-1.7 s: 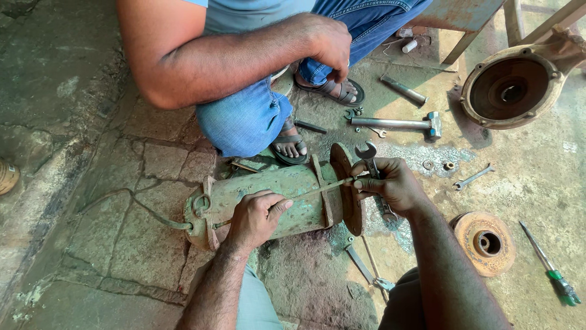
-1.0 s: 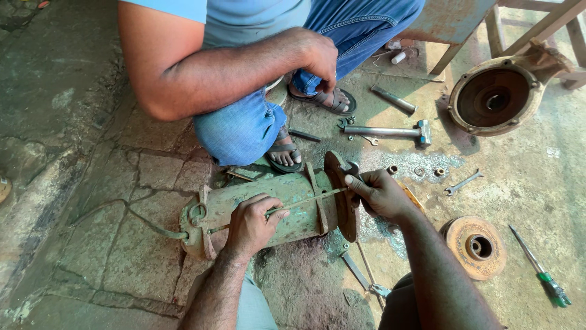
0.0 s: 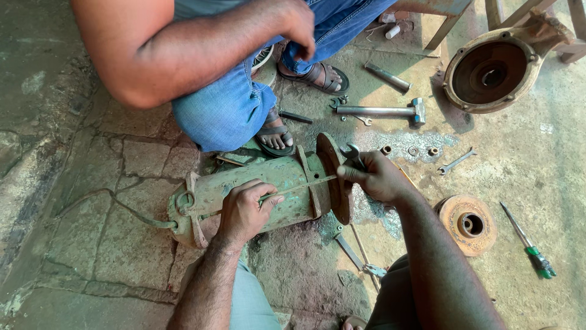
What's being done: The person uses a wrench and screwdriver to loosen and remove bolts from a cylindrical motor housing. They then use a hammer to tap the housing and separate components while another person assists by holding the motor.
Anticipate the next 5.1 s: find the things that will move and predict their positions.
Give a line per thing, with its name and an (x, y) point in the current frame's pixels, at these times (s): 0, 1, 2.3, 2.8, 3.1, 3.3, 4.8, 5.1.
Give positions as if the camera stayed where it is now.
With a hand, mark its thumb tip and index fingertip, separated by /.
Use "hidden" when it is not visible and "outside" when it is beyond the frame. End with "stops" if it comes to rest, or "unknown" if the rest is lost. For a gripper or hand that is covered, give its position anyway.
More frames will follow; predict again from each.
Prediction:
green cylindrical motor housing: (260, 195) (260, 195) (256, 200) (253, 199) (260, 191) (273, 185) (270, 195) (260, 200)
large open-end wrench: (364, 172) (363, 171) (466, 192) (489, 211) (465, 253) (442, 270) hidden (499, 321)
long thin through-bolt: (278, 193) (285, 195) (405, 215) (422, 211) (408, 217) (394, 224) (382, 249) (382, 249)
green-handled screwdriver: (529, 245) (529, 245) (529, 245) (529, 245) (529, 245) (529, 245) hidden (491, 292)
left hand: (282, 198)/(272, 192) (287, 200)/(278, 194) (315, 205)/(296, 170) (314, 227)/(299, 163) (320, 225)/(303, 162) (323, 223)/(304, 161) (300, 202)/(306, 162) (289, 219)/(296, 169)
right hand: (339, 171)/(342, 173) (341, 173)/(346, 183) (441, 199)/(450, 203) (476, 217)/(474, 219) (448, 241)/(447, 243) (435, 251)/(439, 251) (517, 263)/(528, 258) (463, 293)/(474, 269)

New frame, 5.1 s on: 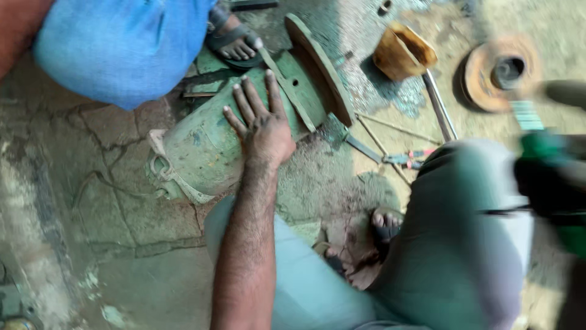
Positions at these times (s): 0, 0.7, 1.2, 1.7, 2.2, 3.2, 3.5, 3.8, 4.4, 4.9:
large open-end wrench: (554, 188) (306, 215) (310, 210) (304, 206) (312, 203) (336, 165) (336, 169) (338, 155) (329, 148) (324, 141)
green-handled screwdriver: (540, 151) (304, 203) (309, 200) (304, 196) (304, 204) (326, 204) (318, 185) (318, 186) (318, 184) (323, 182)
left hand: (280, 135)/(265, 71) (282, 152)/(263, 89) (286, 149)/(269, 82) (291, 152)/(278, 130) (300, 185)/(299, 190) (318, 178)/(315, 184) (318, 188)/(315, 193) (319, 196)/(315, 196) (321, 195)/(315, 196) (326, 192)/(322, 194)
right hand: (503, 166)/(518, 130) (299, 187)/(292, 197) (304, 184)/(299, 194) (298, 180)/(290, 189) (299, 186)/(296, 192) (331, 167)/(333, 169) (330, 166)/(328, 157) (332, 164)/(334, 168) (327, 155)/(327, 142) (329, 152)/(323, 138)

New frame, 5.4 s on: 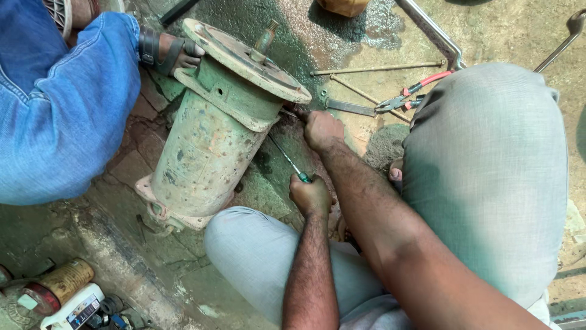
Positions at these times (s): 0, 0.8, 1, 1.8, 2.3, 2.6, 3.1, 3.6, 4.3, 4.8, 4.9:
large open-end wrench: (299, 117) (291, 124) (290, 122) (302, 119) (301, 123) (303, 123) (299, 124) (309, 119) (287, 119) (301, 121) (308, 122)
green-handled screwdriver: (299, 172) (300, 174) (300, 172) (305, 170) (280, 180) (282, 174) (287, 173) stops
left hand: (314, 176)/(312, 179) (316, 175)/(313, 176) (316, 173)/(312, 174) (321, 171)/(316, 174) (294, 178)/(294, 181) (295, 176)/(296, 176) (298, 180)/(293, 178) (299, 179)/(294, 178) (300, 177)/(296, 176) (300, 180)/(292, 176) (300, 180)/(291, 175)
right hand: (309, 118)/(314, 129) (296, 136)/(293, 128) (298, 136)/(290, 122) (308, 121)/(311, 123) (315, 133)/(306, 129) (314, 137)/(303, 126) (308, 134)/(307, 137) (311, 123)/(315, 125) (291, 133)/(299, 128) (313, 137)/(299, 119) (310, 131)/(297, 113)

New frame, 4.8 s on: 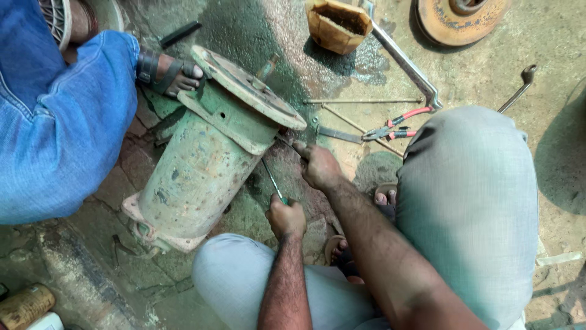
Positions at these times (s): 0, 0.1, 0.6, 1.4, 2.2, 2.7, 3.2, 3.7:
large open-end wrench: (295, 147) (301, 148) (294, 141) (286, 146) (291, 144) (288, 144) stops
left hand: (292, 203)/(284, 199) (292, 203)/(283, 198) (291, 200)/(288, 198) (291, 202)/(287, 202) (294, 201)/(283, 197) (294, 200)/(289, 200) (280, 202)/(281, 201) (281, 201)/(278, 201)
right hand: (306, 162)/(293, 145) (303, 156)/(291, 138) (306, 149)/(297, 138) (293, 161)/(300, 162) (299, 155)/(295, 147) (296, 157)/(302, 161) (289, 156)/(296, 154) (293, 162)/(294, 165)

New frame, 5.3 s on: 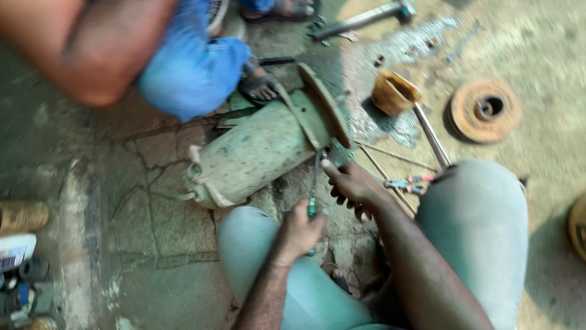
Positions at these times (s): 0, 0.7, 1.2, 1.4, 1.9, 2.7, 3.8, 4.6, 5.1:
green cylindrical motor housing: (264, 147) (264, 147) (268, 136) (268, 139) (273, 138) (273, 137) (267, 139) (267, 159) (283, 175)
large open-end wrench: (341, 183) hidden hidden hidden (364, 158) (382, 156) (304, 64) (333, 88) (354, 109)
left hand: (322, 216)/(317, 219) (207, 205)/(209, 198) (197, 155)/(183, 151) (200, 130)/(183, 132) (202, 138)/(200, 144) (202, 137)/(200, 143) (199, 139)/(199, 144) (207, 167)/(199, 166) (227, 187)/(213, 184)
right hand: (325, 166)/(335, 185) (479, 122)/(478, 140) unknown

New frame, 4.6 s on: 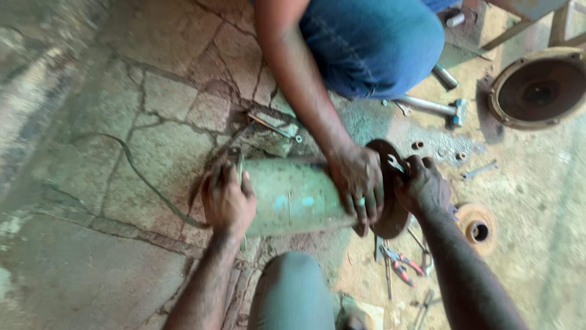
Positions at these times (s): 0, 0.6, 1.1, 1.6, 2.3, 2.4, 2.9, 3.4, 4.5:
green cylindrical motor housing: (300, 194) (311, 222) (316, 235) (308, 275) (336, 295) (336, 295) (316, 273) (314, 272) (312, 270)
large open-end wrench: (403, 171) (405, 197) (400, 221) (384, 305) (435, 254) (433, 256) (437, 215) (373, 201) (387, 204)
left hand: (245, 175)/(233, 168) (258, 209)/(241, 196) (263, 237)/(249, 220) (260, 308)/(244, 296) (303, 253)/(299, 240) (336, 251)/(333, 235) (360, 246)/(342, 229) stops
right hand: (395, 176)/(410, 161) (400, 204)/(412, 208) (399, 232)/(409, 227) (386, 308)/(394, 299) (439, 256)/(428, 234) (444, 261)/(429, 232) (414, 220)/(406, 215) (365, 197)/(366, 205) (386, 191)/(380, 204)

